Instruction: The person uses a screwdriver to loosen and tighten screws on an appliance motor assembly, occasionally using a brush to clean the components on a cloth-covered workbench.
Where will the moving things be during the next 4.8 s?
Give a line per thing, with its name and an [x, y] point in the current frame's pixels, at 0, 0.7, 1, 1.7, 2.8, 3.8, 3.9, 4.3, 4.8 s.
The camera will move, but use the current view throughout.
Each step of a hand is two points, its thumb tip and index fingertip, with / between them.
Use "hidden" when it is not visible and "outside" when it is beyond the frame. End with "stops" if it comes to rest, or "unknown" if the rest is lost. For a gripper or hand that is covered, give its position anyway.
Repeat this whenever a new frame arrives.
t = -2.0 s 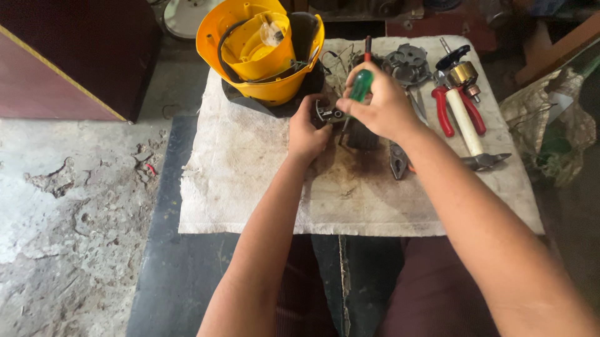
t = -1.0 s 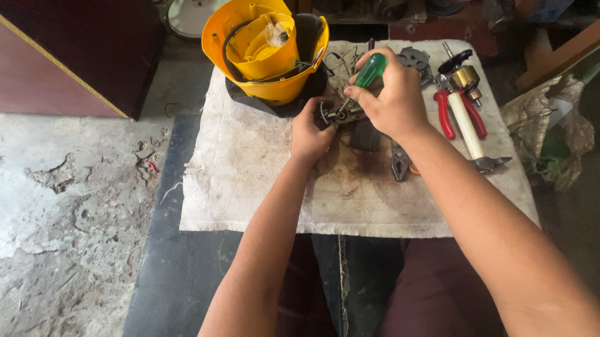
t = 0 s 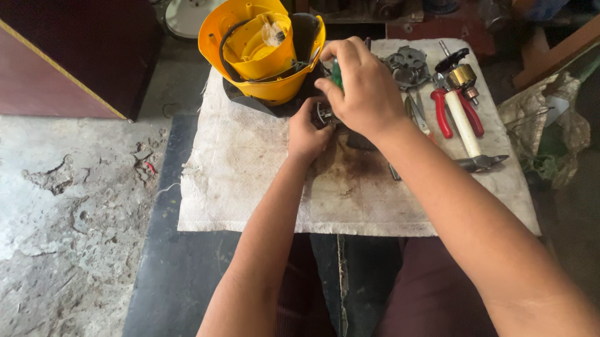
green-handled screwdriver: [337, 79] [330, 78] [335, 73] [353, 85] [329, 95] [324, 101] [330, 100] [339, 98] [323, 119]
left hand: [332, 124]/[327, 101] [334, 122]/[325, 100] [331, 124]/[324, 101] [329, 127]/[327, 102] [335, 125]/[326, 104] [336, 121]/[328, 108] [334, 125]/[330, 107] [334, 127]/[329, 109] [332, 123]/[323, 121]
right hand: [320, 81]/[327, 51] [317, 75]/[317, 44] [320, 76]/[317, 47] [346, 82]/[343, 61] [318, 103]/[319, 81] [318, 109]/[309, 81] [327, 107]/[318, 82] [335, 105]/[327, 81] [322, 126]/[310, 105]

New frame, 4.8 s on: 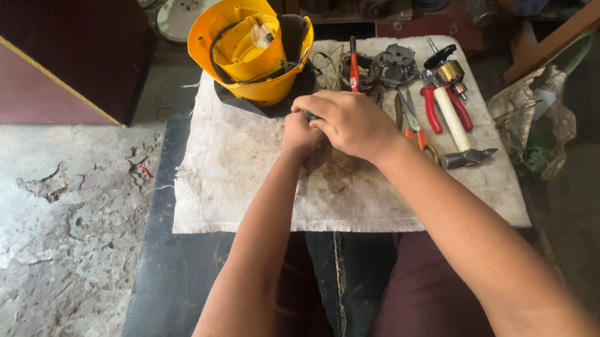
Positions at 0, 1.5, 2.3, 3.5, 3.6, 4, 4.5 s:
green-handled screwdriver: [311, 116] [345, 82] [399, 105] [403, 100] stops
red-handled paintbrush: [354, 80] [354, 80] [354, 80] [354, 80] [354, 80] [354, 80] [374, 93]
brown piece of sandpaper: hidden hidden hidden [395, 112] [403, 108] [413, 116] [362, 135]
left hand: [323, 122]/[314, 120] [327, 129]/[321, 108] [332, 119]/[319, 108] [334, 130]/[326, 103] [335, 129]/[330, 105] [339, 128]/[329, 102] [340, 128]/[329, 104]
right hand: [311, 123]/[298, 103] [336, 82]/[342, 61] [396, 120]/[401, 114] [410, 111]/[410, 111] [426, 109]/[423, 109] [449, 112]/[443, 111] [359, 122]/[377, 123]

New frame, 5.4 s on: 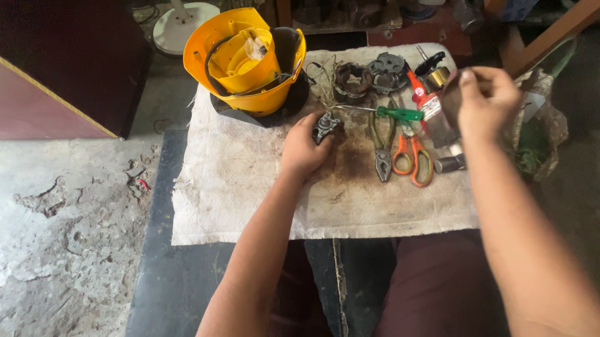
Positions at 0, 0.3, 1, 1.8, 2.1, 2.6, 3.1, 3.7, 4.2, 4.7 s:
brown piece of sandpaper: [451, 98] [344, 130] [336, 112] [337, 116] [331, 109] stops
right hand: [463, 75]/[468, 71] [348, 106]/[354, 104] [341, 117]/[336, 107] [330, 125]/[333, 101] [334, 126]/[329, 105] [333, 128]/[327, 106] [330, 126]/[325, 104] stops

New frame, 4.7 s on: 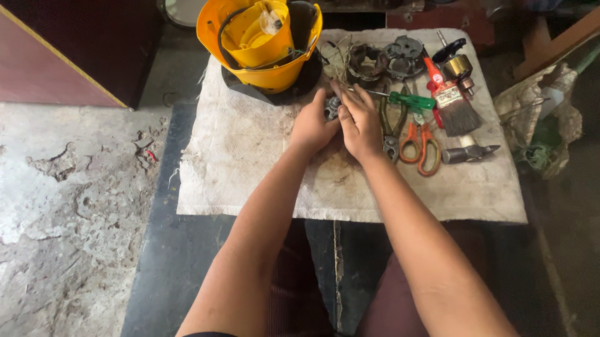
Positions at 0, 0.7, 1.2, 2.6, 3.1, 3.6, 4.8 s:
metal motor end bracket: [333, 107] [335, 102] [332, 101] [337, 100] [331, 105] [335, 100] [350, 97]
brown piece of sandpaper: [337, 90] [339, 87] [332, 85] [356, 85] [345, 95] [275, 95] [344, 85]
left hand: [343, 115]/[329, 94] [332, 109]/[330, 93] [335, 107]/[326, 98] [338, 118]/[327, 97] [343, 103]/[325, 78] [289, 90]/[271, 88] [344, 103]/[342, 85]
right hand: [339, 105]/[335, 82] [333, 108]/[339, 79] [340, 102]/[336, 82] [369, 90]/[358, 82] [348, 104]/[353, 91] [335, 112]/[346, 92] [357, 111]/[356, 84]

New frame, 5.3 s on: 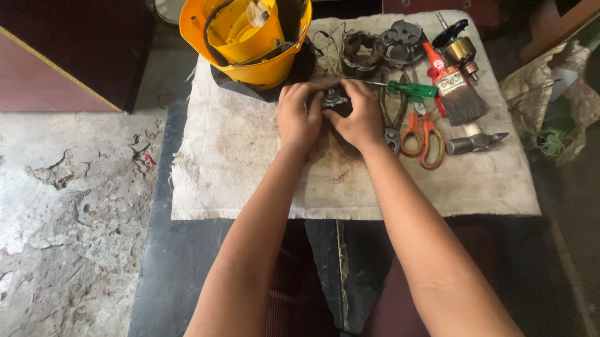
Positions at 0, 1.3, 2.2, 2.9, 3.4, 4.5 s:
brown piece of sandpaper: [323, 83] [317, 80] [314, 79] [309, 87] [330, 88] [332, 85]
left hand: [319, 96]/[319, 92] [309, 89]/[308, 86] [315, 94]/[317, 83] [306, 101]/[304, 94] [321, 101]/[325, 93] [320, 96]/[323, 88]
right hand: [327, 113]/[342, 80] [329, 98]/[341, 81] [331, 106]/[342, 84] [333, 104]/[342, 82] [336, 104]/[339, 83] [331, 106]/[339, 81]

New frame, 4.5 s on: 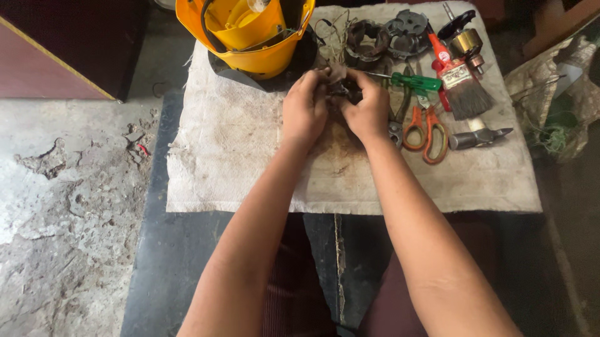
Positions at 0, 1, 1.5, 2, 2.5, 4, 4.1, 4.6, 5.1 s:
metal motor end bracket: [345, 90] [340, 90] [337, 88] stops
brown piece of sandpaper: [334, 75] [328, 73] [321, 74] [320, 73] [322, 71] [359, 69] [353, 70] [341, 75] [352, 78]
left hand: [322, 87]/[325, 78] [319, 81]/[321, 75] [312, 80]/[313, 74] [309, 81]/[310, 73] [311, 78]/[311, 70] [338, 92]/[331, 65] [337, 96]/[333, 75] stops
right hand: [333, 97]/[341, 71] [333, 99]/[339, 74] [333, 98]/[339, 75] [336, 99]/[341, 75] [331, 98]/[343, 73] [358, 76]/[361, 72] [353, 80]/[354, 75] [348, 83]/[344, 75] [355, 81]/[354, 73]

